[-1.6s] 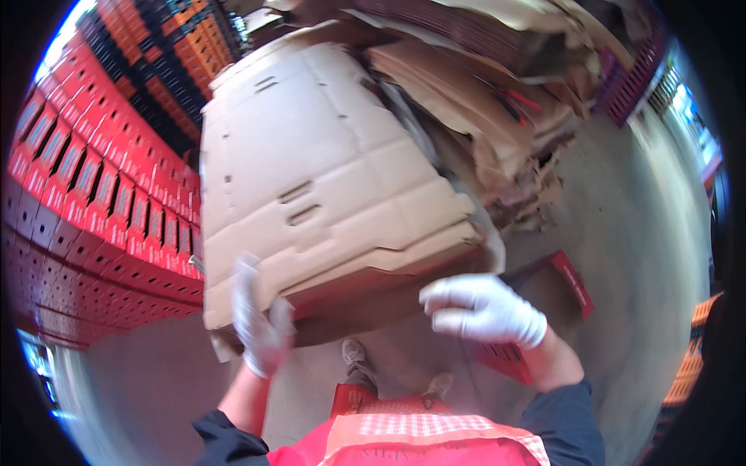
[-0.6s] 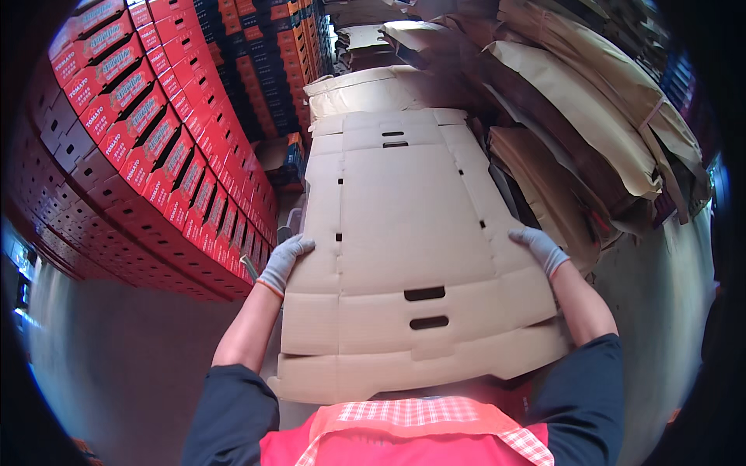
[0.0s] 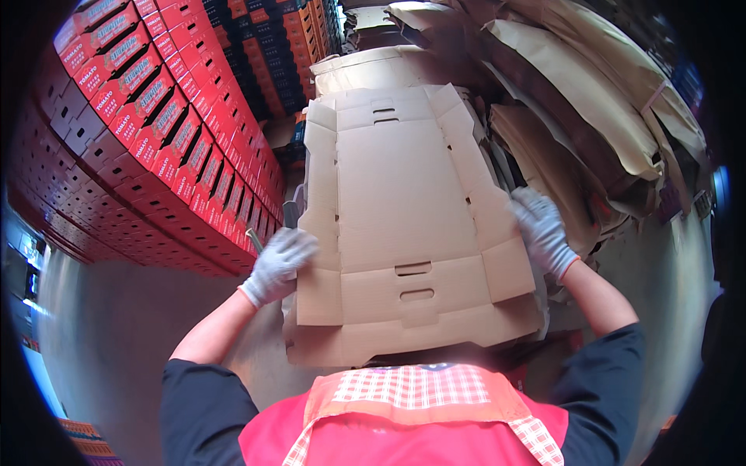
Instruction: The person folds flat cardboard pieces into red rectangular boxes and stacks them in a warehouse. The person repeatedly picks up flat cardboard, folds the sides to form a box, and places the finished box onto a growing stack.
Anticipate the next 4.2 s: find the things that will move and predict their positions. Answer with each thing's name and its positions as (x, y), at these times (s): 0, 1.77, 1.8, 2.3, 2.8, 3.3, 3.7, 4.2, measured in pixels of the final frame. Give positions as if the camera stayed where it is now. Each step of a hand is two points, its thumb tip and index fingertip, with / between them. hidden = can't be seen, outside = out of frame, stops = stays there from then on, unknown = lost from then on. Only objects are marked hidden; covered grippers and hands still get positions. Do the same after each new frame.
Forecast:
red cardboard tomato box: (399, 204) (383, 150) (370, 163) (323, 188) (309, 180) (334, 208) (365, 169) (417, 127)
left hand: (306, 267)/(317, 245) (399, 268)/(419, 266) (413, 273)/(435, 273) (456, 253)/(419, 158) (455, 237)/(416, 150) (323, 177)/(325, 96) (315, 314)/(260, 199) (544, 250)/(481, 101)
right hand: (521, 219)/(508, 204) (473, 151)/(432, 99) (458, 163)/(410, 111) (434, 121)/(436, 85) (461, 110)/(487, 112) (357, 169)/(351, 113) (468, 189)/(461, 194) (499, 139)/(497, 98)

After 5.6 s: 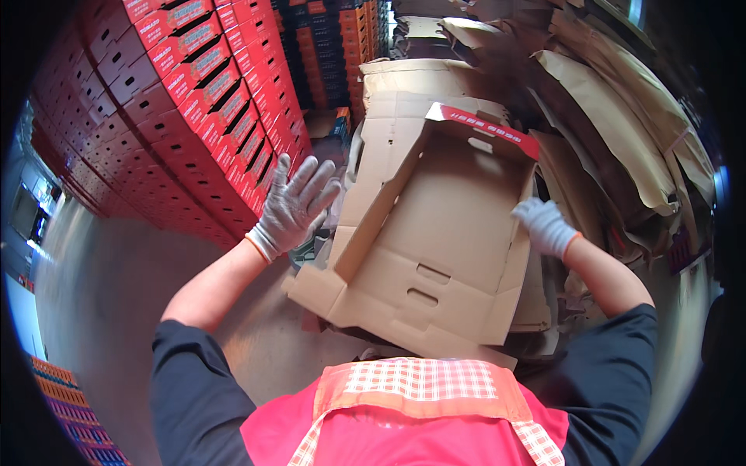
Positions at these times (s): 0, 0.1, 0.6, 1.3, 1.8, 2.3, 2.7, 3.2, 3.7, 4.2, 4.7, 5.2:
red cardboard tomato box: (449, 216) (451, 215) (471, 223) (459, 207) (442, 169) (422, 199) (399, 184) (419, 190) (448, 185) (501, 161) (486, 155) (395, 212)
left hand: (327, 214)/(342, 182) (342, 245)/(369, 223) (398, 288)/(417, 243) (381, 216)/(382, 197) (456, 285)/(471, 288) (526, 206)/(495, 149) (522, 229)/(496, 177) (446, 102)/(452, 66) (430, 316)/(465, 218) (580, 281)/(565, 173) (551, 300)/(526, 191) (325, 300)/(316, 259)
right hand: (530, 235)/(515, 216) (520, 282)/(498, 260) (519, 300)/(527, 282) (525, 229)/(519, 220) (517, 186)/(484, 120) (516, 116)/(533, 84) (527, 130)/(545, 142) (457, 184)/(450, 131) (487, 243)/(489, 243) (545, 222)/(558, 187) (444, 182)/(439, 160) (414, 308)/(405, 245)

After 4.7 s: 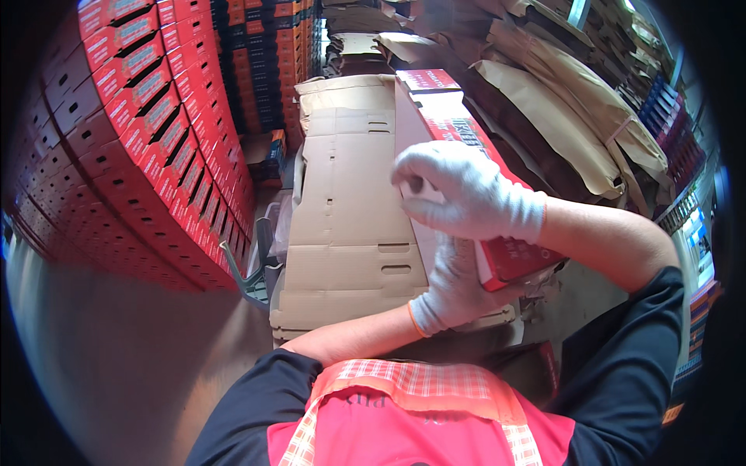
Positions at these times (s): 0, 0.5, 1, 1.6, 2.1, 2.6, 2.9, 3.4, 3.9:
red cardboard tomato box: (441, 169) (350, 234) (595, 251) (532, 391) (531, 385) (530, 382) (530, 382) hidden hidden
red cardboard tomato box: (361, 204) (361, 204) (361, 204) (361, 204) (361, 204) (361, 204) (385, 202) (384, 199) (394, 216)
left hand: (519, 294)/(483, 199) (294, 331)/(277, 291) (385, 371)/(395, 341) (452, 429)/(474, 421) (449, 440)/(464, 437) (375, 314)/(372, 277) (300, 218)/(268, 210) (285, 215)/(300, 212) (336, 221)/(330, 196)
right hand: (407, 201)/(400, 180) (384, 324)/(364, 265) (584, 341)/(619, 301) (501, 432)/(520, 415) (493, 425)/(505, 410) (486, 343)/(482, 333) (462, 209)/(483, 201) (484, 229)/(476, 237) (420, 235)/(418, 215)

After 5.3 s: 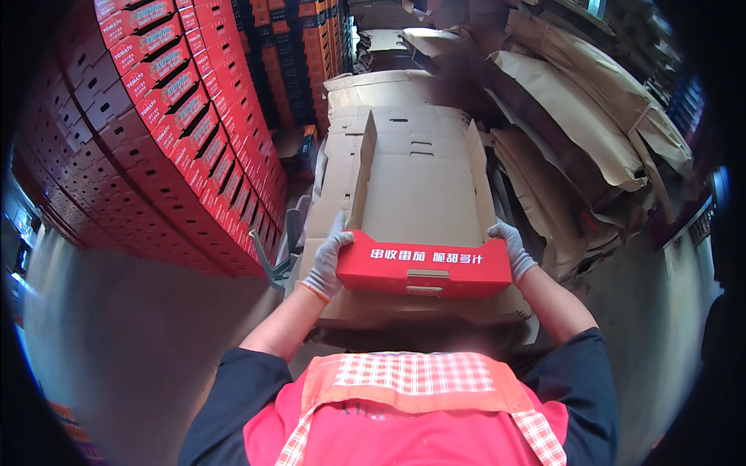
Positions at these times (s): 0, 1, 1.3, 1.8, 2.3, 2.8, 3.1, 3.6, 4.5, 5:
red cardboard tomato box: (424, 210) (370, 199) (361, 188) (368, 200) (388, 174) (437, 155) (436, 143) (414, 145) (418, 216) (416, 264)
left hand: (346, 237)/(341, 216) (470, 201)/(422, 141) (484, 206)/(445, 156) (462, 179)/(430, 88) (254, 309)/(268, 201) (528, 235)/(513, 142) (532, 243)/(460, 147) (473, 253)/(405, 182) (343, 261)/(356, 242) (316, 379)/(364, 333)
right hand: (488, 230)/(480, 210) (436, 116)/(448, 96) (496, 116)/(504, 127) (433, 142)/(430, 128) (487, 175)/(479, 181) (539, 136)/(532, 124) (474, 173)/(488, 167) (403, 56)/(408, 59) (475, 292)/(458, 260) (508, 380)/(478, 335)

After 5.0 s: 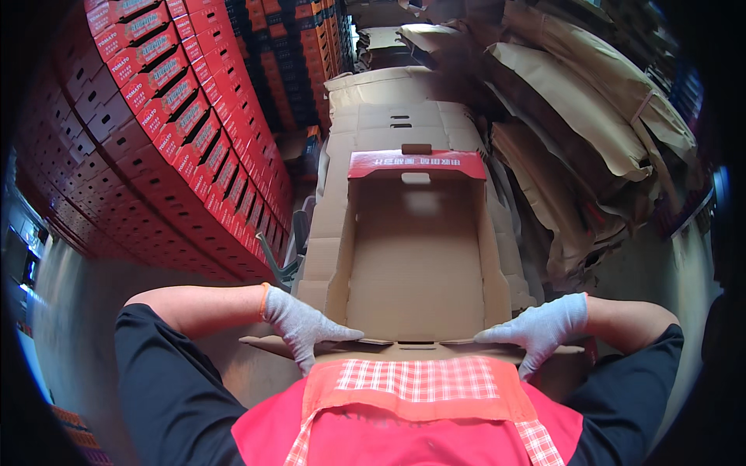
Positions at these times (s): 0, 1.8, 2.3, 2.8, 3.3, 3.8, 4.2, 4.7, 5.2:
red cardboard tomato box: (417, 262) (359, 206) (366, 208) (390, 184) (448, 159) (436, 151) (375, 177) (374, 207) (647, 356)
left hand: (318, 379)/(367, 333) (474, 229)/(434, 179) (370, 119)/(367, 80) (385, 292)/(379, 194) (531, 248)/(524, 153) (530, 266)/(477, 170) (394, 262)/(361, 196) (286, 291)/(281, 263) (485, 422)/(500, 409)
right hand: (512, 379)/(483, 332) (468, 134)/(485, 141) (406, 190)/(385, 143) (460, 223)/(460, 225) (511, 146)/(512, 121) (450, 171)/(452, 163) (389, 146)/(382, 130) (402, 292)/(385, 242) (561, 436)/(613, 407)

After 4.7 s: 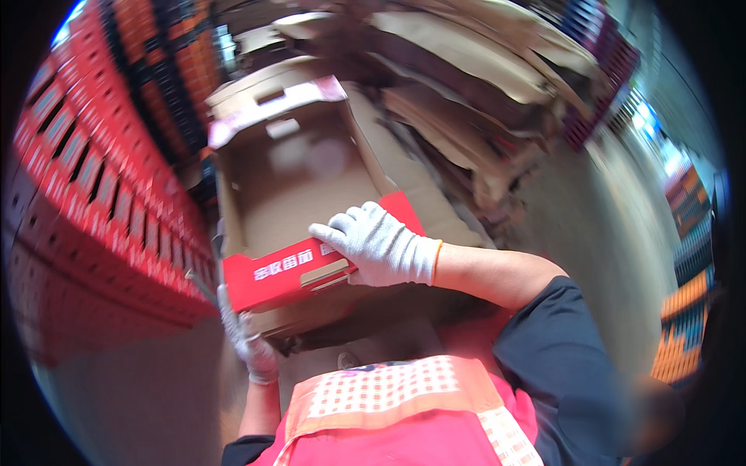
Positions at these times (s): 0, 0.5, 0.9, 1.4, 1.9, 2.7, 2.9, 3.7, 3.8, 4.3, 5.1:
red cardboard tomato box: (305, 192) (610, 240) (557, 293) (552, 294) (543, 282) hidden hidden hidden hidden hidden hidden
red cardboard tomato box: (408, 175) (408, 175) (408, 175) (408, 175) (408, 175) (319, 181) (323, 180) (329, 179) (334, 173) (352, 228) (326, 151)
left hand: (243, 316)/(226, 290) (486, 358)/(493, 342) (502, 369)/(511, 354) (506, 384)/(509, 375) (309, 251)/(276, 224) (231, 229)/(240, 222) (244, 227)/(249, 217) (283, 239)/(276, 236) (286, 222)/(275, 226) (328, 329)/(317, 323) (327, 269)/(340, 255)
right hand: (357, 271)/(323, 227) (566, 336)/(599, 293) (532, 352)/(548, 323) (524, 355)/(536, 327) (462, 256)/(456, 248) (423, 168)/(421, 175) (411, 183)/(405, 180) (409, 197)/(404, 184) (404, 178)/(402, 165) (455, 280)/(435, 274) (404, 125)/(361, 78)

